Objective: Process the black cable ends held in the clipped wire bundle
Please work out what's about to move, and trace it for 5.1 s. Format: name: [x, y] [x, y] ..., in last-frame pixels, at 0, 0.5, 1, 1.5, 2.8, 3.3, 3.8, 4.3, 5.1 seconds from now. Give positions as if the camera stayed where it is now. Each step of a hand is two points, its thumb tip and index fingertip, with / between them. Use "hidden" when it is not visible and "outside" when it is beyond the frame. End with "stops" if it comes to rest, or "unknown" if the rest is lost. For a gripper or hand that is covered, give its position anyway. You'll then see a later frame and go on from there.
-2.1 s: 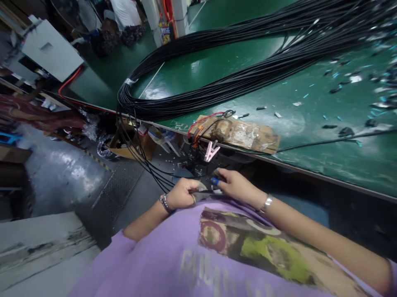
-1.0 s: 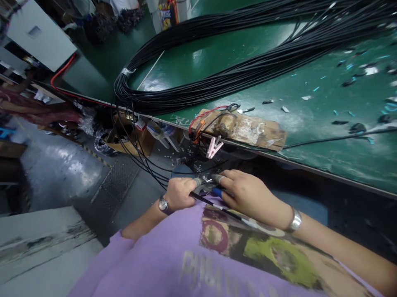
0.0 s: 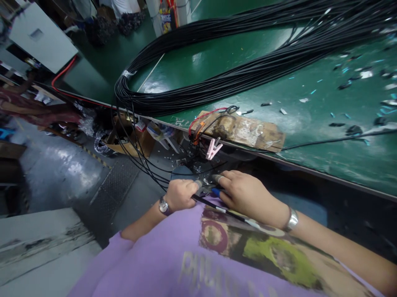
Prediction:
bunch of black cable ends: [201, 193] [200, 192] [195, 183] [192, 183] [179, 179] [178, 179] [190, 190] [182, 158] [190, 155]
left hand: [199, 193]/[194, 194] [197, 192]/[196, 191] [202, 186]/[199, 187] [204, 188]/[195, 194] [193, 179]/[191, 185] [192, 179]/[189, 186] [200, 206]/[191, 201] [201, 167]/[196, 168] [209, 165]/[200, 166]
right hand: [220, 189]/[221, 189] [221, 189]/[221, 190] [214, 190]/[217, 188] [202, 183]/[203, 175] [200, 183]/[207, 186] [198, 182]/[199, 185] [202, 202]/[209, 200] [217, 144]/[216, 159] [221, 137]/[214, 154]

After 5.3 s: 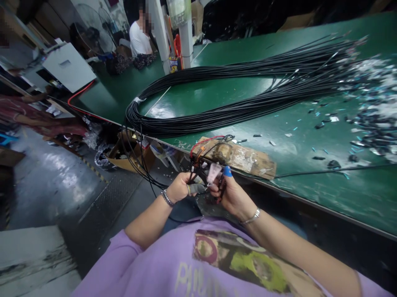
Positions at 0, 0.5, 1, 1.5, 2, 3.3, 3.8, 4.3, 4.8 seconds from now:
bunch of black cable ends: [192, 177] [196, 203] [191, 197] [188, 198] [197, 209] [185, 194] [182, 193] [195, 207] [188, 199]
left hand: [208, 191]/[200, 190] [210, 215]/[200, 210] [208, 208]/[198, 215] [204, 201]/[197, 208] [193, 204]/[196, 200] [199, 199]/[191, 205] [196, 201]/[187, 202] [208, 227]/[193, 223] [204, 207]/[195, 216]
right hand: [223, 166]/[215, 180] [207, 197]/[212, 205] [214, 187]/[218, 198] [201, 222]/[208, 222] [204, 206]/[208, 212] [200, 205]/[205, 214] [202, 205]/[201, 209] [202, 209]/[203, 212] [219, 211]/[212, 211]

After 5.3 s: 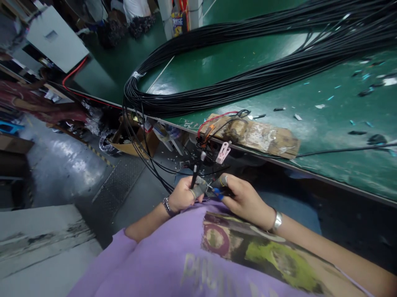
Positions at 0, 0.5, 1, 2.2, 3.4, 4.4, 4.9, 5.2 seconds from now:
bunch of black cable ends: [194, 180] [203, 195] [192, 180] [208, 192] [191, 175] [197, 179] [191, 175] [193, 176]
left hand: [213, 187]/[202, 195] [207, 196]/[205, 195] [211, 190]/[203, 199] [198, 188]/[202, 189] [206, 182]/[196, 185] [213, 187]/[203, 191] [207, 181]/[196, 188] [210, 183]/[197, 189]
right hand: [225, 194]/[221, 193] [212, 183]/[221, 192] [219, 189]/[217, 193] [215, 187]/[219, 195] [219, 188]/[216, 187] [209, 185]/[217, 186] [221, 181]/[218, 181] [221, 185]/[217, 181]

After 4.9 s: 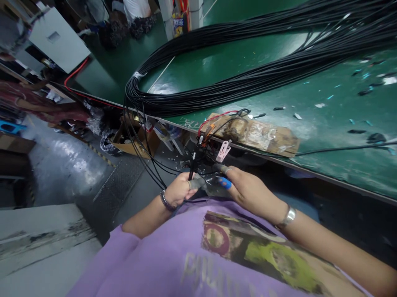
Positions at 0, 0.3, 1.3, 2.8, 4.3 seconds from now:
bunch of black cable ends: [192, 174] [193, 175] [194, 177] [194, 183] [191, 176]
left hand: [208, 180]/[196, 187] [210, 182]/[197, 188] [207, 191]/[197, 190] [206, 206]/[197, 203] [209, 183]/[201, 189]
right hand: [221, 180]/[219, 180] [222, 183]/[217, 180] [219, 189]/[223, 193] [211, 199]/[204, 203] [212, 182]/[215, 175]

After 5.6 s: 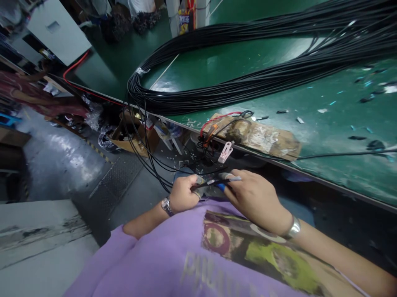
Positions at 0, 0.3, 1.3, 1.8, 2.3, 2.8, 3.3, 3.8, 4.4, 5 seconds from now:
bunch of black cable ends: [202, 185] [201, 186] [185, 172] [188, 174] [190, 174] [193, 176] [198, 185] [182, 177] [181, 174] [182, 174]
left hand: [206, 189]/[203, 190] [203, 190]/[204, 189] [201, 175]/[192, 183] [205, 177]/[195, 186] [207, 177]/[197, 186] [208, 188]/[205, 184] [209, 194]/[201, 195] [197, 182]/[192, 189] [195, 177]/[190, 183] [198, 179]/[191, 184]
right hand: [224, 181]/[229, 189] [223, 181]/[227, 187] [216, 178]/[221, 181] [217, 177]/[222, 180] [219, 176]/[222, 179] [224, 188]/[220, 190] [205, 180]/[217, 189] [207, 181]/[212, 185] [216, 180]/[211, 175] [214, 179]/[209, 176]

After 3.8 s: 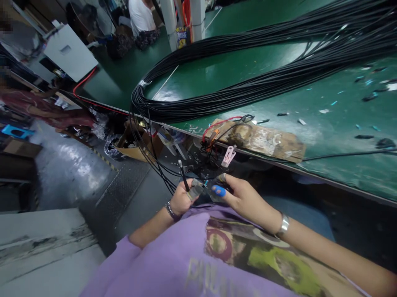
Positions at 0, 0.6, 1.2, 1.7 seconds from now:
right hand: [212, 186]/[218, 190] [222, 185]/[216, 180] [219, 184]/[214, 181] [214, 179]/[213, 181]

